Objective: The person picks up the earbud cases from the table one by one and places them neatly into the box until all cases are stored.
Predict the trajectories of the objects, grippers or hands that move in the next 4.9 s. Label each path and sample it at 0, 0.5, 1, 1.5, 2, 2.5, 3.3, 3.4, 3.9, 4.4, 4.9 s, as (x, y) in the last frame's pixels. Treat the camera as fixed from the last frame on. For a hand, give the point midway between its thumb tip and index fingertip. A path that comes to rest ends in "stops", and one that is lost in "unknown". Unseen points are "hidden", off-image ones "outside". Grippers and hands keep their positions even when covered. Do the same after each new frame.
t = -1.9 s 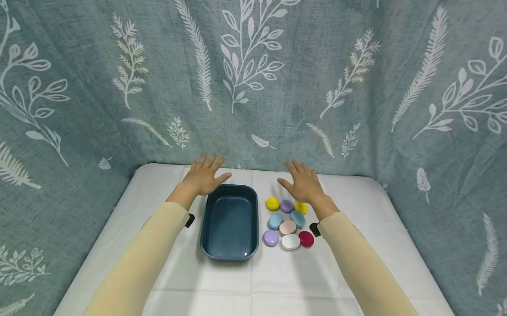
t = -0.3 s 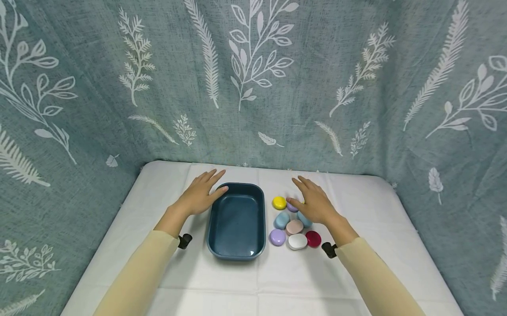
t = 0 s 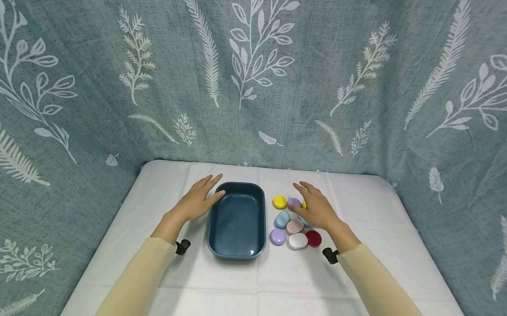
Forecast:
light blue oval earbud case: (304, 219) (304, 219) (304, 219) (305, 216) (305, 216) (306, 217) (304, 211) (302, 210) (293, 208) (281, 208) (268, 211)
left hand: (230, 182) (229, 190) (230, 196) (225, 198) stops
right hand: (296, 192) (301, 203) (306, 212) (306, 214) (306, 214) (307, 214) (305, 209) (303, 209) (295, 205) (282, 206) (270, 210)

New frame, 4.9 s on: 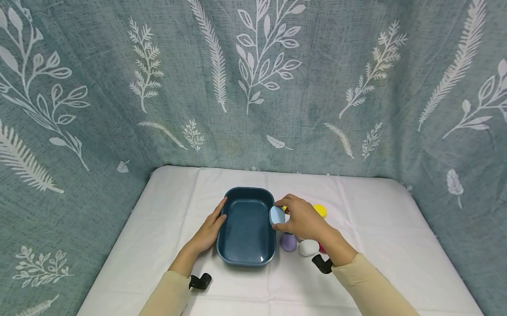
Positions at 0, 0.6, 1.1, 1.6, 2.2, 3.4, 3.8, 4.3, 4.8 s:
light blue oval earbud case: (277, 216) (267, 222) (263, 228) (260, 233) (260, 242) (262, 247) stops
right hand: (279, 215) (268, 221) (264, 225) (261, 231) (261, 241) (263, 246) (261, 243) (262, 240) (269, 226)

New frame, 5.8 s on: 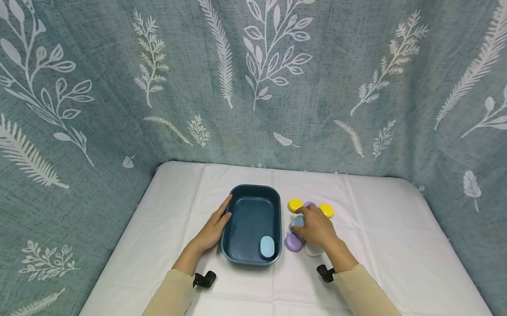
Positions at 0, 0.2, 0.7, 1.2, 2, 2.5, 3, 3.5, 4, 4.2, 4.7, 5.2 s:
light blue oval earbud case: (298, 222) (297, 222) (297, 222) (298, 222) (291, 217) (283, 219) (273, 224) (266, 230) (259, 234) (257, 237) (254, 240) (254, 243)
right hand: (298, 217) (298, 219) (299, 219) (299, 217) (294, 214) (285, 215) (275, 220) (268, 226) (262, 231) (260, 233) (257, 236) (256, 238)

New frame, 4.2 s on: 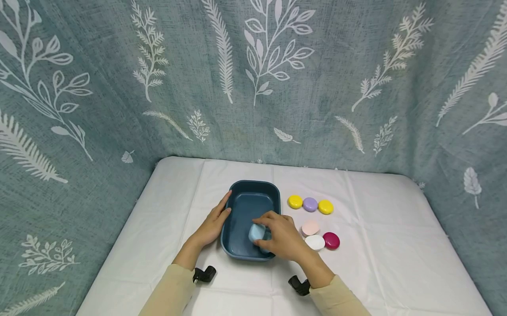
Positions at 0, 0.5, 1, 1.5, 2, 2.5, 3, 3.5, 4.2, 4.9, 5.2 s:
light blue oval earbud case: (257, 233) (254, 236) (253, 239) stops
right hand: (259, 229) (256, 232) (255, 234) (254, 236) (253, 236) (252, 237) (253, 237) (254, 237) (256, 235) (279, 222) (296, 219)

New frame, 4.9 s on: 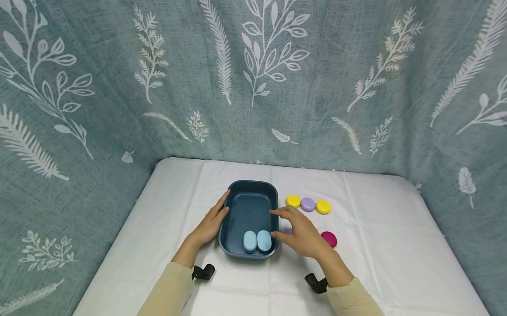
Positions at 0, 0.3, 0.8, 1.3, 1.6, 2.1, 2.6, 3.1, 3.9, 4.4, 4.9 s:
pale pink oval earbud case: (307, 227) (307, 227) (307, 227) (307, 227) (308, 224) (298, 212) (272, 205) (260, 209) (240, 225) (233, 234) (232, 238)
right hand: (276, 221) (293, 218) (308, 221) (307, 224) (308, 220) (298, 207) (274, 200) (261, 205) (241, 222) (235, 230) (235, 234)

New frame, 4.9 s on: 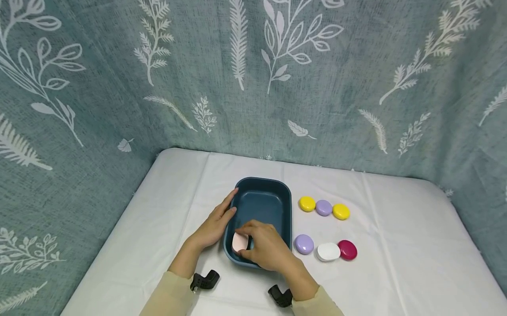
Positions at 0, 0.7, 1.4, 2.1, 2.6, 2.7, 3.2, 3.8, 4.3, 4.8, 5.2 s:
round lavender earbud case: (303, 244) (303, 244) (303, 244) (303, 244) (303, 244) (303, 244) (303, 244) (304, 243) (302, 240) (301, 231) (305, 222)
right hand: (243, 239) (243, 240) (242, 236) (262, 220) (290, 216) (295, 217) (307, 230) (306, 242) (304, 238) (302, 228) (307, 219)

